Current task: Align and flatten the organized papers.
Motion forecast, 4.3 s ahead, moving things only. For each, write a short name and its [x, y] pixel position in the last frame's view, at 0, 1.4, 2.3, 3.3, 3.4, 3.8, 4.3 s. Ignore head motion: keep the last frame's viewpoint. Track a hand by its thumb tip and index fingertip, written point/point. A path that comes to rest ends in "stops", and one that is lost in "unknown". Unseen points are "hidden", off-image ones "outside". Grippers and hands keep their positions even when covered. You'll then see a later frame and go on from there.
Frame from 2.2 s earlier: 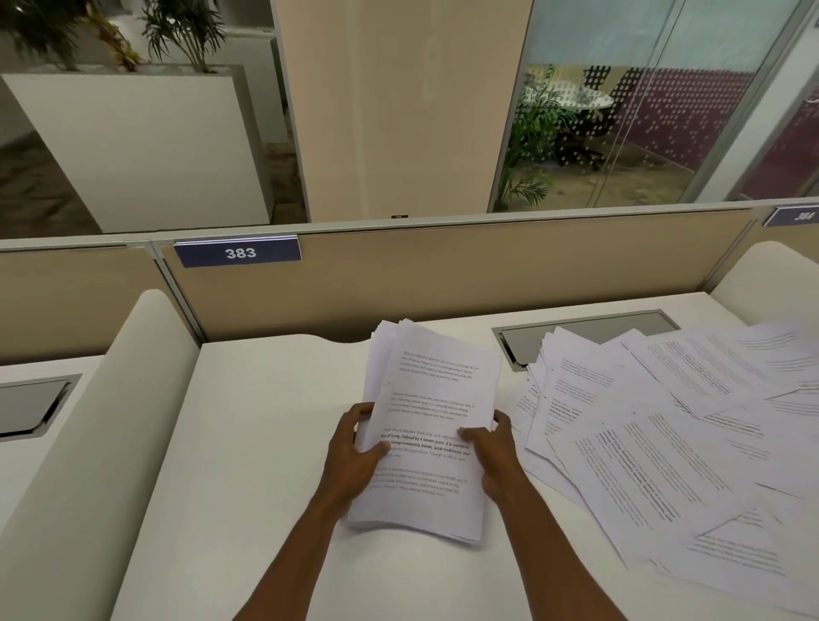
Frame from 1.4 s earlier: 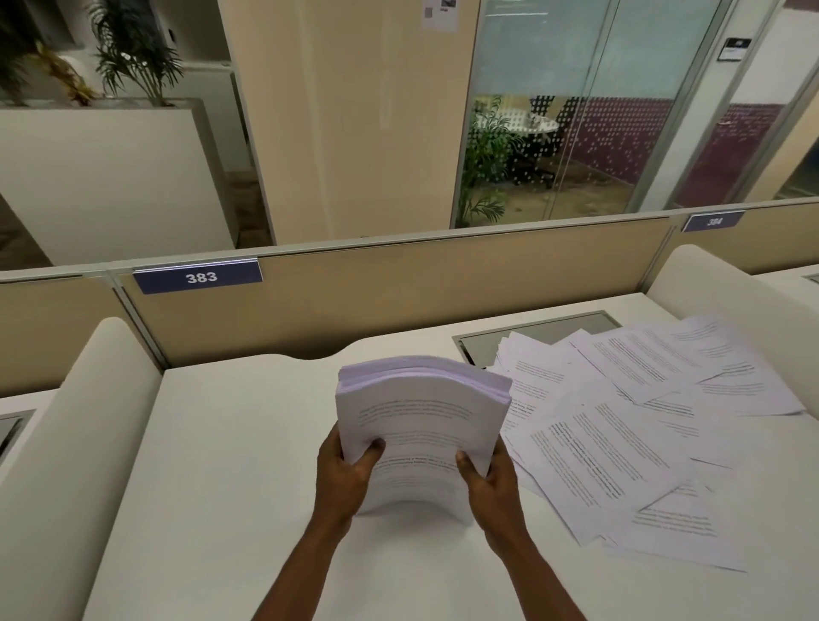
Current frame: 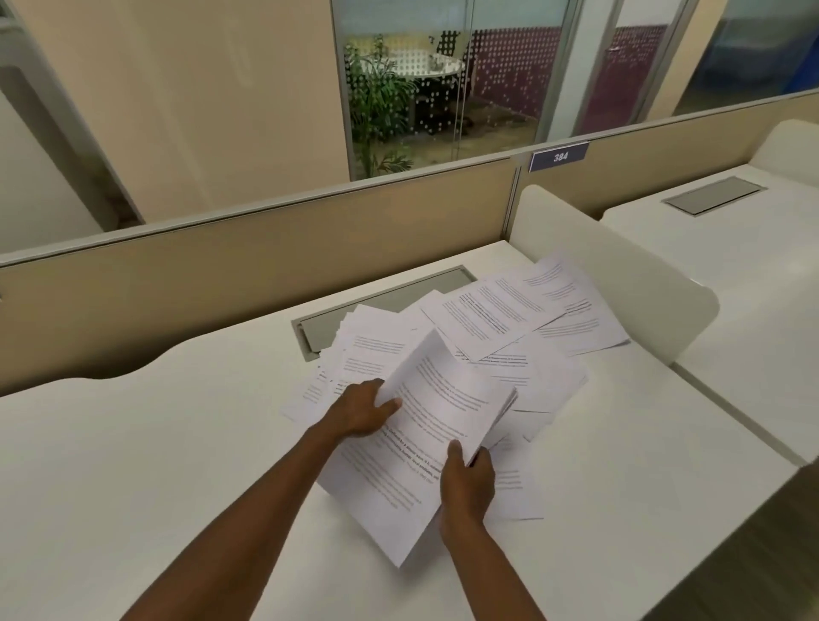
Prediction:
thick stack of printed papers: [416, 442] [404, 427] [396, 409] [359, 451] [354, 447] [359, 445] [390, 398]
left hand: [399, 399]/[387, 383] [406, 409]/[375, 397] [367, 390]/[349, 380] [329, 471]/[288, 447] [315, 465]/[274, 436] [333, 458]/[309, 450] [376, 355]/[362, 353]
right hand: [455, 442]/[455, 446] [419, 429]/[439, 411] [427, 413]/[440, 379] [394, 449]/[412, 412] [391, 451]/[407, 412] [392, 441]/[403, 415] [422, 385]/[433, 384]

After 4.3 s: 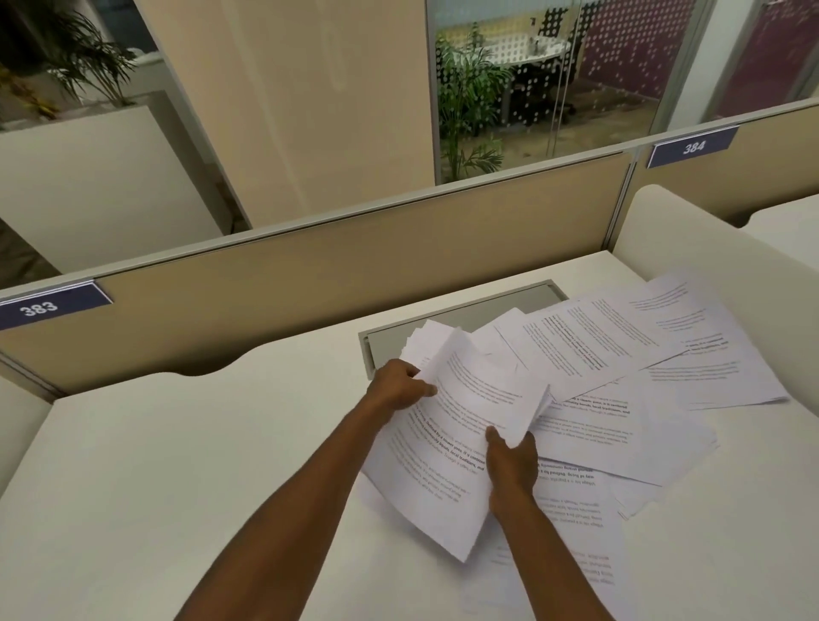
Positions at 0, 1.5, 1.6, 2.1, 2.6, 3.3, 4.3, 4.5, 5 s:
thick stack of printed papers: [450, 442] [437, 430] [426, 440] [341, 529] [274, 551] [267, 532] stops
loose bundle of printed papers: [569, 525] [569, 525] [569, 525] [569, 525] [569, 525] [531, 548] [502, 562] [487, 547] [470, 550]
printed paper sheet: [601, 429] [601, 429] [601, 429] [601, 429] [601, 429] [601, 429] [554, 434] [542, 432] [516, 486]
left hand: [438, 388]/[424, 383] [424, 413]/[407, 385] [424, 415]/[399, 390] [321, 508]/[303, 503] [242, 539]/[190, 538] [517, 485]/[454, 446] [480, 491]/[443, 448] [469, 479]/[435, 432] [467, 438]/[442, 426]
right hand: [489, 429]/[504, 427] [469, 419]/[476, 393] [457, 424]/[464, 397] [387, 477]/[405, 447] [328, 525]/[350, 486] [517, 546]/[535, 515] [522, 480]/[558, 434] [508, 469]/[522, 431] [481, 588]/[475, 551]

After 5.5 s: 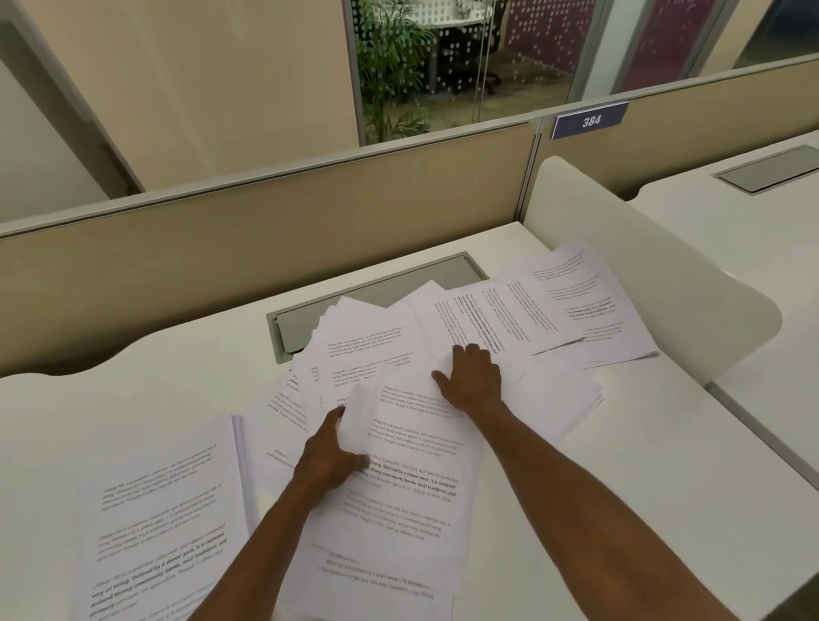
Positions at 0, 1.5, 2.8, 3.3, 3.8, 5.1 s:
loose bundle of printed papers: [397, 487] [395, 450] [363, 436] [380, 442] [374, 438] [356, 463]
blank-sided paper sheets: [550, 394] [550, 394] [550, 394] [550, 394] [550, 394] [517, 375]
left hand: [375, 455]/[347, 408] [368, 435]/[359, 401] [332, 394]/[293, 381] [332, 430]/[314, 413] [286, 436]/[297, 432] [322, 460]/[315, 443]
right hand: [435, 370]/[457, 354] [463, 464]/[494, 425] [402, 409]/[429, 390] [430, 422]/[443, 396] [431, 423]/[438, 390] [474, 390]/[530, 388]

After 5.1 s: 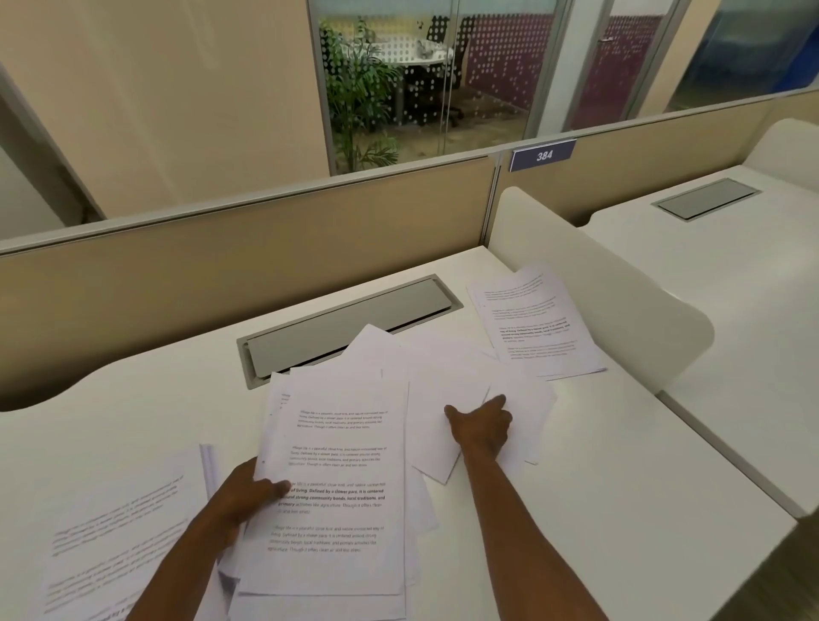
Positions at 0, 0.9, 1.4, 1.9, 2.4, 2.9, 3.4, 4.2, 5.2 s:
loose bundle of printed papers: [330, 487] [338, 508] [337, 484] [281, 459] [246, 513] [249, 565] [235, 576] [206, 581] [188, 607]
blank-sided paper sheets: [486, 391] [468, 396] stops
printed paper sheet: hidden hidden hidden hidden hidden [308, 443] [308, 443] [273, 407] [195, 367]
left hand: [295, 486]/[288, 469] [291, 444]/[303, 453] [305, 469]/[306, 450] [242, 452]/[240, 423] [208, 505]/[218, 469] [195, 517]/[191, 495] [200, 556]/[187, 525] [131, 590]/[132, 549] [91, 564]/[119, 562]
right hand: [446, 407]/[499, 403] [334, 549]/[317, 518] [384, 474]/[405, 448] [407, 448]/[422, 430] [323, 454]/[321, 475] [284, 525]/[307, 492] [273, 529]/[288, 482] [273, 446]/[281, 442] [204, 396]/[230, 367]

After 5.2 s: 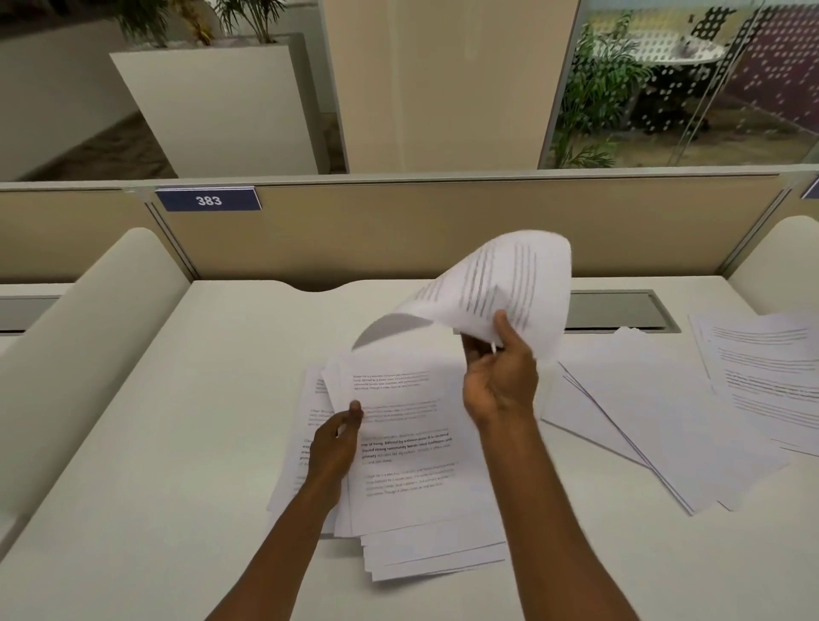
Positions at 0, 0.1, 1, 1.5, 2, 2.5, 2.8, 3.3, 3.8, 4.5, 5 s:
loose bundle of printed papers: [416, 461] [407, 462] [417, 454] [423, 440] [423, 440] [423, 440] [423, 440] [423, 440] [423, 440] [422, 450] [419, 448]
blank-sided paper sheets: [665, 416] [665, 416] [665, 416] [654, 410] [628, 421] [587, 429] [590, 435] [598, 448] [586, 402] hidden hidden
printed paper sheet: [486, 292] [472, 327] hidden hidden hidden hidden hidden hidden hidden hidden hidden
left hand: [360, 403]/[368, 412] [344, 393]/[369, 414] [373, 427]/[337, 392] [438, 404]/[399, 358] [602, 454]/[565, 417] [577, 415]/[522, 402] [566, 391]/[510, 398] [569, 407]/[546, 380] [599, 391]/[570, 358] [381, 427]/[351, 427] [377, 410]/[335, 409]
right hand: [490, 315]/[504, 301] [472, 364]/[483, 361] [579, 421]/[609, 410] [606, 429]/[633, 407] [643, 423]/[687, 404] [619, 408]/[659, 387] [614, 419]/[659, 387] [600, 417]/[623, 394] [579, 401]/[583, 369] [462, 429]/[471, 395] [443, 421]/[485, 380]

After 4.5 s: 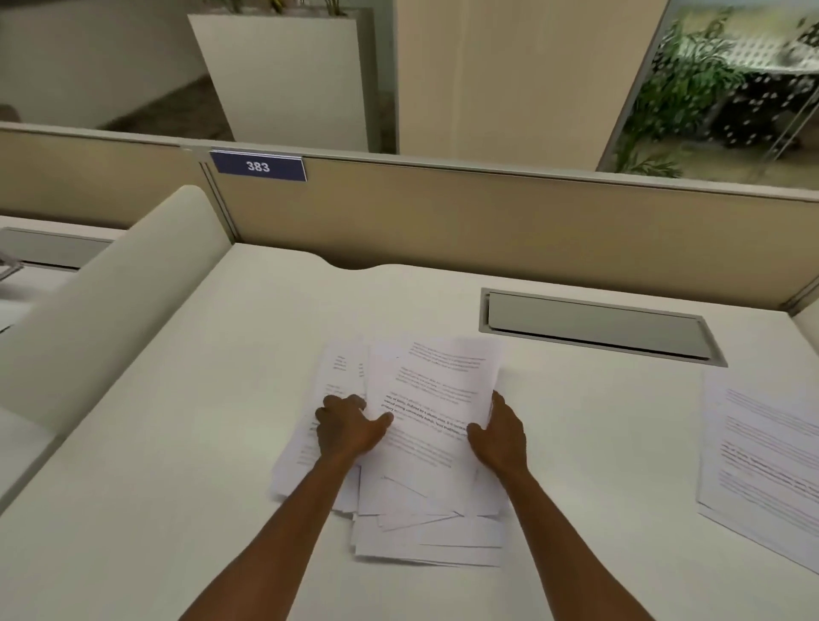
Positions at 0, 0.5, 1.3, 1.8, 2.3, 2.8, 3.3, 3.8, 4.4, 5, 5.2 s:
loose bundle of printed papers: [429, 442] [426, 440] [432, 446] [427, 446] [423, 445] [484, 381] [528, 404] [537, 423] [553, 429] [624, 418] [714, 435]
left hand: [391, 413]/[362, 407] [390, 395]/[349, 387] [413, 404]/[375, 376] [402, 395]/[361, 373] [412, 401]/[393, 383] [447, 383]/[431, 356] [475, 411]/[464, 366] [499, 419]/[483, 382] [504, 414]/[477, 354] [579, 431]/[566, 406] [684, 421]/[665, 402]
right hand: [473, 428]/[487, 395] [454, 416]/[504, 383] [458, 438]/[495, 402] [456, 439]/[493, 402] [445, 437]/[478, 398] [538, 383]/[546, 366] [570, 434]/[604, 407] [586, 432]/[632, 415] [604, 449]/[644, 412] [678, 463]/[702, 452] [770, 466]/[789, 445]

